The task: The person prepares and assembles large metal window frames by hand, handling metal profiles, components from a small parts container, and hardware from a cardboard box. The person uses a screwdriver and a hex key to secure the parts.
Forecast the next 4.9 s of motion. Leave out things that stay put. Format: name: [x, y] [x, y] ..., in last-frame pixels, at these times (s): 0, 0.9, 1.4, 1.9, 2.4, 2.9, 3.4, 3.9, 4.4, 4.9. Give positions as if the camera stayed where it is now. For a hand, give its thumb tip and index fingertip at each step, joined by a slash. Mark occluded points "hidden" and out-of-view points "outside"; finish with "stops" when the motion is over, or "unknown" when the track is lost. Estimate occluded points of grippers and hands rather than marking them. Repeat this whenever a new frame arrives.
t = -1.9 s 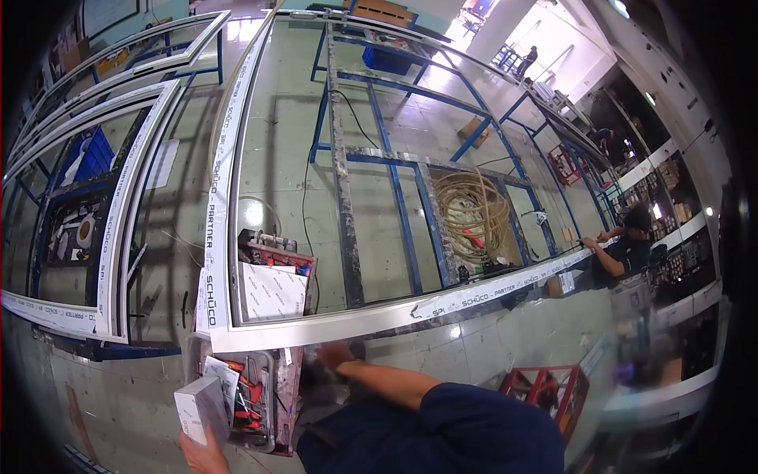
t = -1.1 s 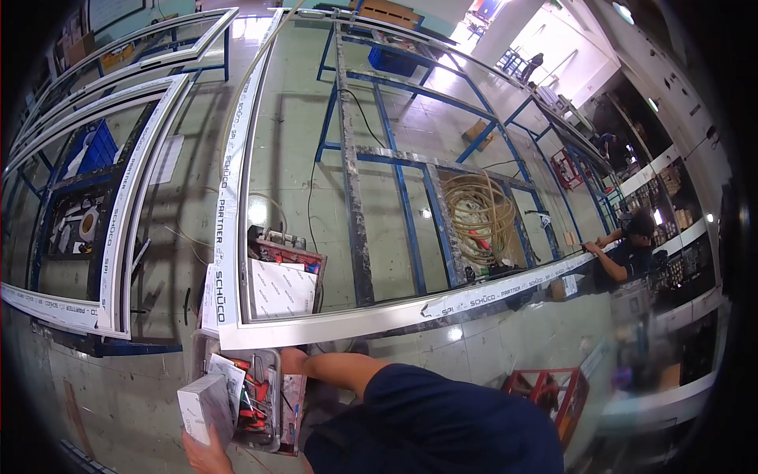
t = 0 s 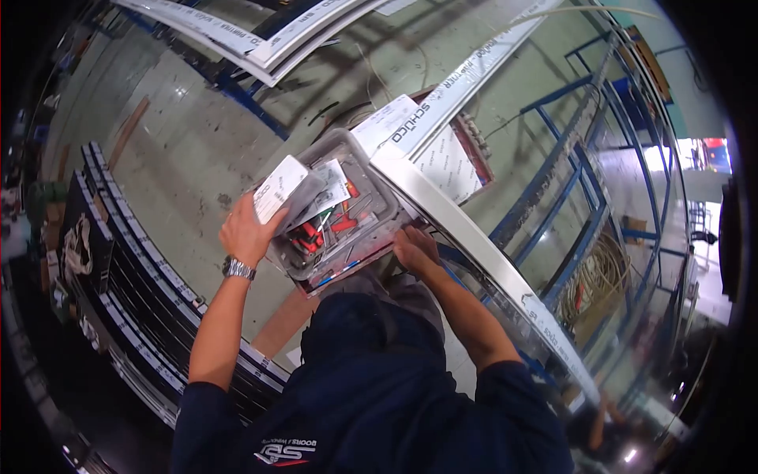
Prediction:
white Schüco-branded box: [288, 193] [292, 206] [294, 222] [322, 221] [323, 222] [325, 231] [321, 227] [319, 226] [322, 226] [326, 225]
small flat metal piece: hidden hidden [326, 192] [345, 195] [344, 198] [344, 220] [333, 251] [339, 220] hidden hidden
left hand: [284, 209]/[253, 195] [287, 211]/[270, 198] [306, 177]/[307, 158] [335, 178]/[330, 162] [336, 179]/[331, 164] [339, 190]/[330, 174] [336, 184]/[327, 169] [332, 183]/[323, 169] [333, 186]/[325, 174] [338, 187]/[328, 173]
right hand: [396, 243]/[400, 240] [350, 225]/[346, 223] [330, 199]/[331, 193] [351, 199]/[350, 195] [347, 199]/[349, 200] [343, 223]/[349, 226] [333, 254]/[337, 256] [347, 223]/[348, 220] [342, 232]/[346, 231] [348, 230]/[348, 233]

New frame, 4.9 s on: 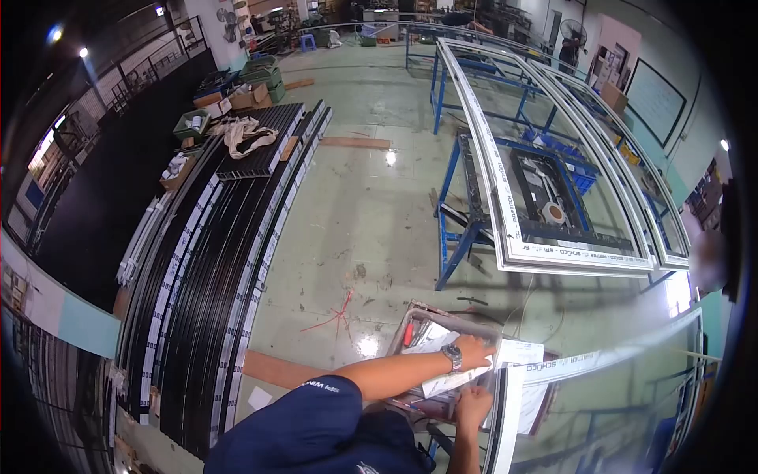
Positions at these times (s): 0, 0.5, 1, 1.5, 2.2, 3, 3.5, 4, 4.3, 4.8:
white Schüco-branded box: [456, 376] [459, 379] [457, 370] [447, 353] [449, 340] [452, 342] [460, 350] [467, 348] [451, 339] [448, 341]
left hand: [487, 365]/[488, 353] [489, 367]/[491, 355] [487, 360]/[489, 348] [470, 345]/[479, 333] [415, 360]/[445, 331] [415, 361]/[445, 337] [422, 367]/[448, 348] [423, 376]/[438, 347] [420, 355]/[427, 334] [413, 352]/[435, 337]
right hand: [468, 390]/[464, 392] [461, 395]/[458, 396] [453, 393]/[450, 393] [451, 420]/[451, 422] [441, 351]/[472, 341] [423, 365]/[460, 352] [428, 374]/[469, 363] [432, 363]/[444, 351] [430, 365]/[445, 341] [467, 348]/[479, 335]

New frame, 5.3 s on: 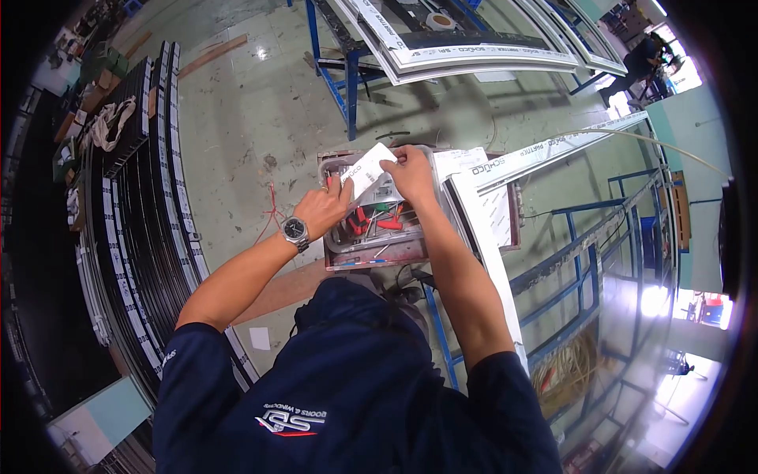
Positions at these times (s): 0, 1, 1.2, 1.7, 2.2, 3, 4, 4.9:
white Schüco-branded box: [367, 173] [367, 173] [372, 174] [378, 180] [378, 180] [374, 180] [383, 182] [397, 197]
small flat metal piece: hidden hidden hidden hidden hidden hidden [396, 203] [395, 233]
left hand: [334, 200]/[344, 180] [336, 202]/[351, 177] [340, 199]/[354, 178] [342, 201]/[355, 181] [343, 201]/[355, 180] [342, 203]/[355, 182] [353, 214]/[371, 188] [370, 226]/[397, 197]
right hand: [386, 164]/[396, 156] [409, 198]/[416, 187] [426, 245]/[428, 242] [421, 243]/[419, 244] [418, 243]/[416, 245] [416, 244]/[414, 242] [393, 206]/[395, 203] [403, 224]/[401, 234]

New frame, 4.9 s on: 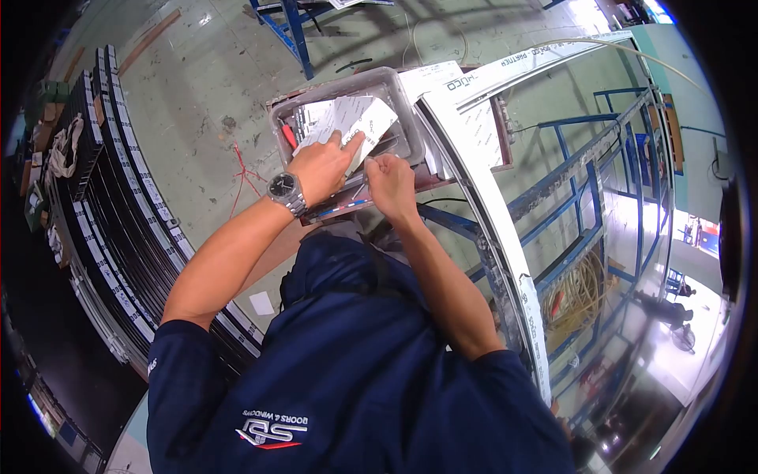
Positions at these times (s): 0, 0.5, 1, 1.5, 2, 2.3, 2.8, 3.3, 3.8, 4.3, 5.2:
white Schüco-branded box: [359, 130] [351, 141] [364, 159] [370, 164] [358, 159] [367, 153] [359, 157] [350, 155] [354, 127] [338, 127] [339, 141]
small flat metal piece: [365, 173] [369, 192] [373, 205] [359, 213] [382, 233] [405, 238] [411, 244] [399, 237] [403, 197] [405, 192] hidden
left hand: [333, 171]/[359, 131] [344, 185]/[372, 156] [358, 214]/[376, 170] [358, 213]/[380, 169] [386, 208]/[395, 194] [398, 197]/[399, 189] [376, 197]/[386, 189] [375, 187]/[373, 179] [366, 132]/[373, 116] [342, 104]/[358, 93] [334, 126]/[353, 94]
right hand: [372, 161]/[373, 173] [374, 184]/[371, 193] [380, 202]/[377, 203] [364, 214]/[363, 216] [397, 230]/[392, 233] [410, 236]/[405, 237] [417, 240]/[412, 239] [402, 233]/[397, 233] [408, 191]/[407, 193] [410, 188]/[406, 188] [392, 126]/[383, 124]

